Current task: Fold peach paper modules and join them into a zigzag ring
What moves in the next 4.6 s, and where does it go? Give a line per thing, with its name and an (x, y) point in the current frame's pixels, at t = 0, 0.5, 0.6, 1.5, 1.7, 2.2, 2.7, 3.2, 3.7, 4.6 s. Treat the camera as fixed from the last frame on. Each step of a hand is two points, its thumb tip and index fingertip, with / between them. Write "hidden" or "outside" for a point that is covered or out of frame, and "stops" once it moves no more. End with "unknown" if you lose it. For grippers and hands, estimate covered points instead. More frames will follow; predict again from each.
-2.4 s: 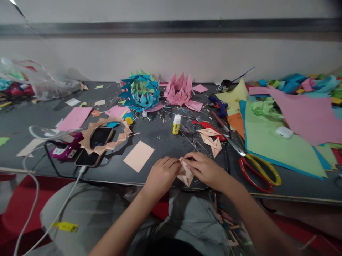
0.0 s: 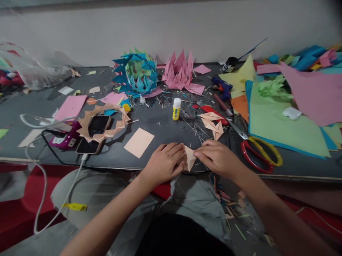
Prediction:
folded peach paper module: (189, 158) (186, 158) (185, 158) (186, 157) (186, 156) (180, 150) (180, 150) (179, 154) (178, 154) (181, 152)
left hand: (184, 163)/(187, 152) (182, 176)/(182, 156) (178, 175)/(180, 158) (176, 154)/(179, 150) (175, 153)/(178, 153) (172, 143)/(172, 148) (171, 149)/(172, 149) (171, 151)/(172, 151) (169, 154)/(171, 153) (186, 181)/(180, 153)
right hand: (197, 155)/(193, 157) (185, 147)/(184, 150) (186, 148)/(183, 149) (190, 148)/(189, 148) (191, 146)/(189, 148) (184, 156)/(178, 140) (182, 147)/(175, 140) (178, 148)/(174, 149) (179, 151)/(176, 151) (179, 151)/(174, 150)

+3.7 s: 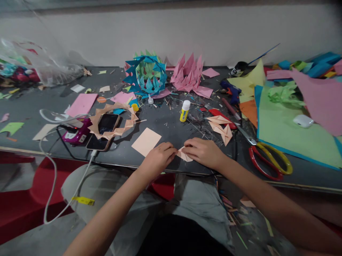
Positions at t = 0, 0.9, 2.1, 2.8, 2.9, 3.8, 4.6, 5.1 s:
folded peach paper module: (184, 155) (187, 154) (187, 151) (186, 152) (186, 152) (185, 151) (190, 150) (188, 153)
left hand: (176, 154)/(177, 154) (192, 182)/(187, 154) (182, 160)/(185, 158) (184, 162)/(185, 158) (184, 162)/(186, 158) (183, 170)/(187, 161) (186, 151)/(186, 145) (186, 152)/(184, 148)
right hand: (186, 152)/(182, 152) (186, 152)/(181, 151) (191, 160)/(188, 161) (189, 157)/(188, 160) (188, 155)/(188, 157) (187, 152)/(190, 155) (193, 153)/(188, 143) (193, 153)/(193, 147)

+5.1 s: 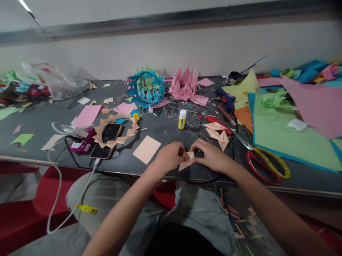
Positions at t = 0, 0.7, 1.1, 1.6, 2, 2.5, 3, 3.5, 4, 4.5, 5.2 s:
folded peach paper module: (188, 159) (185, 155) (186, 152) (185, 164) (182, 160) (184, 159) (182, 161) (183, 161) (185, 159) stops
left hand: (186, 158)/(184, 155) (184, 150)/(182, 155) (183, 151)/(178, 150) (190, 171)/(188, 172) (186, 160)/(183, 159) (178, 157)/(177, 159) (175, 159)/(179, 160) (174, 161)/(177, 161) (178, 165)/(177, 163) (183, 166)/(181, 166) (182, 166)/(184, 166)
right hand: (192, 160)/(192, 153) (188, 160)/(188, 161) (192, 163)/(190, 163) (190, 158)/(189, 141) (187, 156)/(185, 156) (188, 154)/(182, 153) (185, 158)/(180, 157) (188, 159)/(181, 159) (188, 161)/(184, 155) (191, 164)/(187, 165) (187, 159)/(188, 162)

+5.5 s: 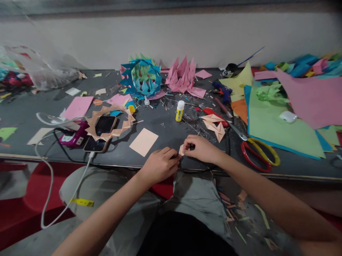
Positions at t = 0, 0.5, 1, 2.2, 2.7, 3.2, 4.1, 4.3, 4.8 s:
folded peach paper module: (181, 151) (183, 150) (213, 120) stops
peach paper sheet: hidden hidden hidden hidden (161, 145) (174, 153) (177, 155) stops
stack of peach paper squares: (144, 142) (144, 142) (147, 140) (158, 145) (154, 143) (151, 141) (148, 134) stops
left hand: (178, 163)/(180, 159) (178, 167)/(184, 157) (146, 146)/(141, 137) (155, 149)/(153, 139) (152, 148)/(149, 137) (152, 145)/(148, 134) (172, 158)/(171, 144) (174, 158)/(175, 150) (170, 151)/(172, 150)
right hand: (185, 152)/(185, 152) (185, 151)/(185, 151) (210, 125)/(211, 121) (169, 160)/(165, 152) (165, 160)/(162, 149) (173, 172)/(173, 164) (180, 153)/(178, 149) stops

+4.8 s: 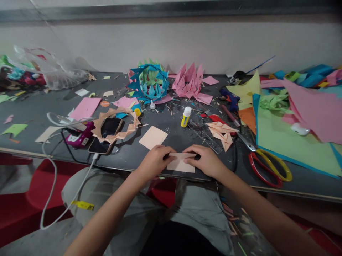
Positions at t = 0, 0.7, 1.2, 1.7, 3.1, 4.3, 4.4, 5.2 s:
peach paper sheet: (181, 161) (182, 166) (182, 166) (181, 166) (184, 165) (190, 159) (190, 160) (190, 171)
left hand: (175, 157)/(177, 156) (164, 166)/(175, 163) (165, 168)/(176, 165) (164, 168)/(175, 165) (189, 194)/(185, 165) (180, 165)/(179, 167) (182, 166)/(180, 170) (183, 158)/(180, 161)
right hand: (186, 159)/(183, 155) (195, 168)/(186, 167) (195, 169)/(186, 168) (195, 171)/(186, 171) (192, 171)/(185, 169) (188, 161)/(193, 170) (193, 155)/(193, 166) (192, 157)/(190, 159)

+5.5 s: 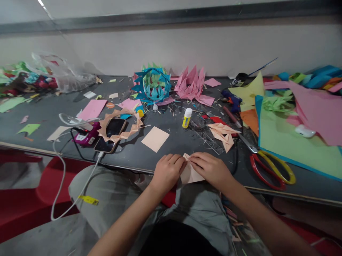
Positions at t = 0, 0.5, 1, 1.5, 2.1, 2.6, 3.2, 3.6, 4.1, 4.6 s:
peach paper sheet: (190, 171) (191, 171) (191, 171) (190, 171) (190, 171) (188, 170) (190, 171) (187, 167) (176, 156) (178, 147)
left hand: (186, 163)/(184, 163) (184, 167)/(184, 163) (183, 168)/(184, 165) (182, 167)/(184, 164) (185, 168)/(184, 164) (194, 179)/(190, 160) (194, 191)/(188, 164) (178, 178)/(183, 170) (169, 150)/(167, 138) (174, 141)/(174, 142)
right hand: (192, 162)/(188, 161) (194, 163)/(188, 163) (194, 163)/(189, 163) (193, 163)/(189, 163) (194, 163)/(189, 164) (193, 166)/(194, 169) (189, 162)/(185, 154) (184, 187)/(183, 173) (190, 156)/(182, 160) (184, 139)/(182, 140)

